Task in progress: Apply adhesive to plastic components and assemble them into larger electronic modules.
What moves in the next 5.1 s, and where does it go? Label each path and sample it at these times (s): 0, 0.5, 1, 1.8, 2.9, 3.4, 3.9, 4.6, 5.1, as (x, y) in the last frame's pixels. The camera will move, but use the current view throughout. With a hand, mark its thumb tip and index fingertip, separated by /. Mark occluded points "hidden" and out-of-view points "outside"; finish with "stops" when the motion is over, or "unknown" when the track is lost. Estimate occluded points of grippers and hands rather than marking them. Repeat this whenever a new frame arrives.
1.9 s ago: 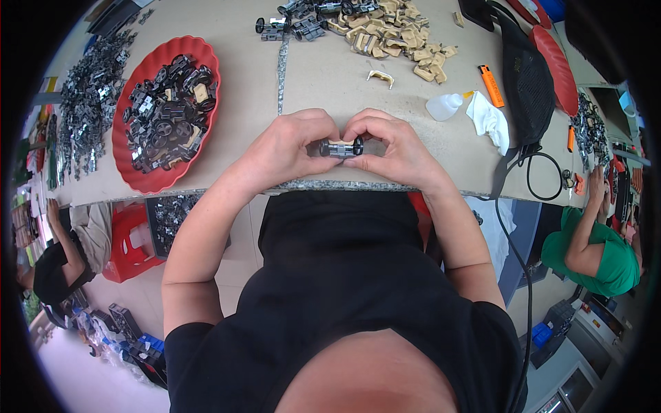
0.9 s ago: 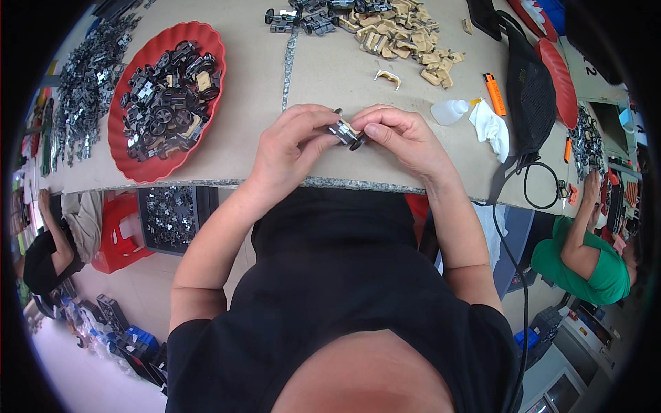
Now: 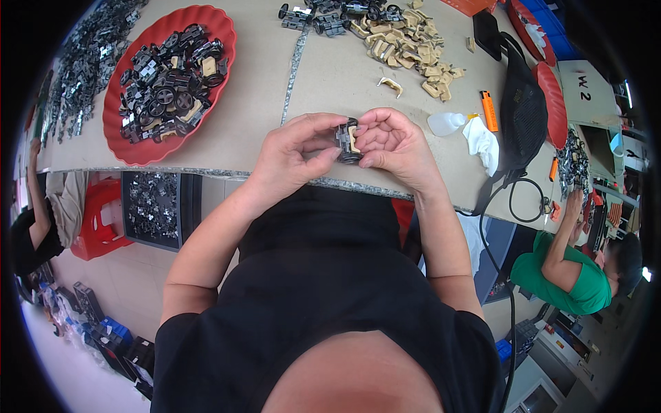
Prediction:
black wheeled chassis with tan cover: (349, 140) (349, 138) (351, 138) (347, 140) (342, 148) (341, 148) (343, 125) (352, 125) (351, 133)
left hand: (333, 151)/(345, 119) (331, 150)/(344, 117) (340, 149)/(349, 118) (338, 148)/(340, 125) (333, 156)/(335, 139) (334, 157)/(337, 139) (326, 139)/(334, 124) (349, 135)/(346, 107) (344, 141)/(343, 112)
right hand: (360, 161)/(359, 118) (362, 151)/(359, 122) (369, 149)/(366, 122) (357, 159)/(350, 132) (351, 161)/(350, 143) (352, 162)/(348, 143) (359, 137)/(354, 107) (357, 134)/(353, 109) (357, 142)/(352, 114)

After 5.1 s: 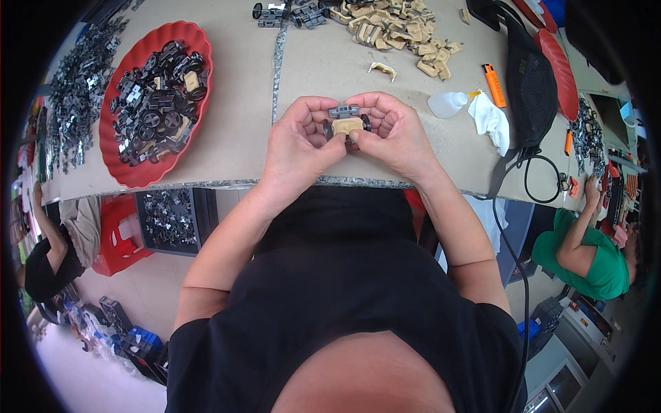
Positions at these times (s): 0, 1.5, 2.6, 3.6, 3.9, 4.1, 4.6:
black wheeled chassis with tan cover: (346, 125) (346, 121) (344, 117) (342, 105) (229, 82) (149, 94) (164, 77)
left hand: (340, 134)/(336, 105) (342, 133)/(332, 107) (338, 128)/(330, 102) (339, 118)/(335, 90) (231, 98)/(203, 75) (156, 97)/(139, 85) (392, 80)/(372, 55)
right hand: (354, 134)/(345, 105) (350, 130)/(349, 104) (350, 128)/(350, 102) (353, 117)/(352, 86) (354, 125)/(358, 89) (350, 130)/(354, 96) (455, 116)/(482, 109)

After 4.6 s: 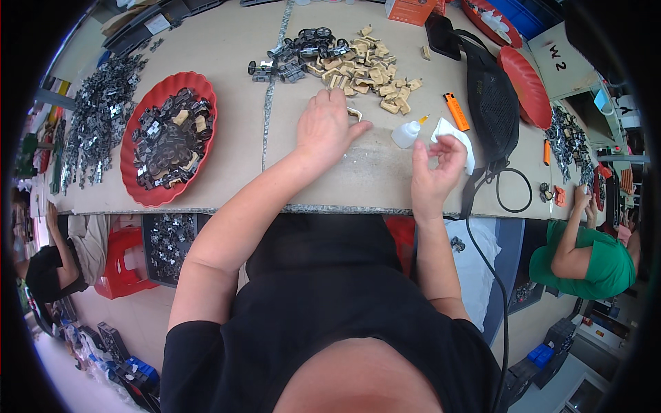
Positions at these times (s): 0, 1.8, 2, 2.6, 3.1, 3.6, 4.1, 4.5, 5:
tan U-shaped plastic cover: (353, 113) (320, 149) (320, 145) (318, 143) (317, 142) (319, 140) (351, 149) (356, 146) (364, 143)
white glue bottle with yellow nozzle: (407, 133) (370, 144) (368, 141) (368, 143) (373, 142) (402, 126) stops
left hand: (361, 122)/(344, 101) (312, 149)/(320, 135) (312, 146)/(320, 133) (310, 145)/(318, 132) (309, 143)/(316, 130) (308, 142)/(316, 132) (337, 145)/(349, 136) (344, 143)/(357, 134) (272, 76)/(249, 58)
right hand: (415, 145)/(438, 134) (365, 144)/(371, 132) (362, 143)/(368, 130) (359, 145)/(370, 131) (367, 142)/(374, 130) (393, 130)/(410, 116) (366, 149)/(343, 138) (371, 150)/(345, 138) (379, 144)/(359, 137)

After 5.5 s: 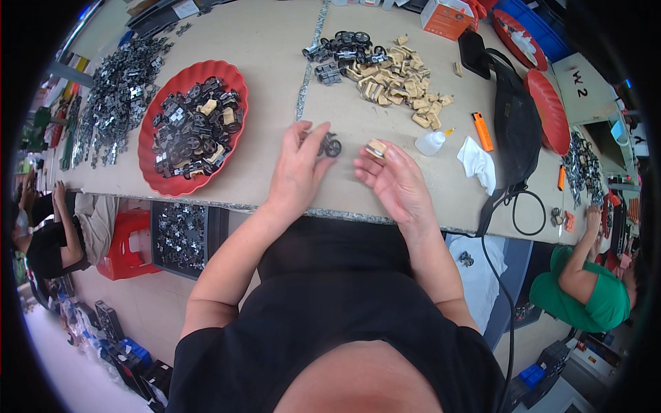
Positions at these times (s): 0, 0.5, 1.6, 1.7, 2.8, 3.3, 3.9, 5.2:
tan U-shaped plastic cover: (376, 149) (356, 148) (353, 163) (354, 161) (347, 163) (343, 171) (338, 179) (339, 183)
black and grey wheeled chassis: (329, 146) (327, 166) (341, 166) (341, 164) (339, 166) (338, 174) (336, 184) (338, 188)
left hand: (329, 161)/(326, 125) (330, 179)/(327, 153) (338, 177)/(335, 151) (338, 176)/(336, 150) (337, 177)/(335, 153) (335, 179)/(329, 160) (324, 189)/(327, 172) (327, 193)/(331, 179)
right hand: (389, 149)/(372, 144) (368, 147)/(355, 143) (362, 170)/(357, 149) (363, 168)/(358, 147) (356, 169)/(352, 154) (342, 192)/(340, 164) (347, 199)/(342, 177) (346, 199)/(346, 182)

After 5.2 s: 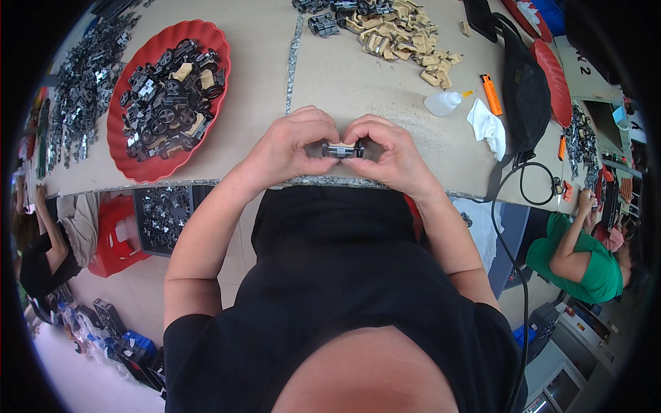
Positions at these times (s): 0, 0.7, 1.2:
tan U-shaped plastic cover: (342, 146) (347, 124) (348, 125)
black and grey wheeled chassis: (342, 152) (348, 118) (347, 117)
left hand: (328, 158)/(332, 142) (323, 142)/(341, 126) (344, 137)/(341, 106)
right hand: (350, 164)/(350, 145) (352, 133)/(349, 107) (354, 134)/(351, 106)

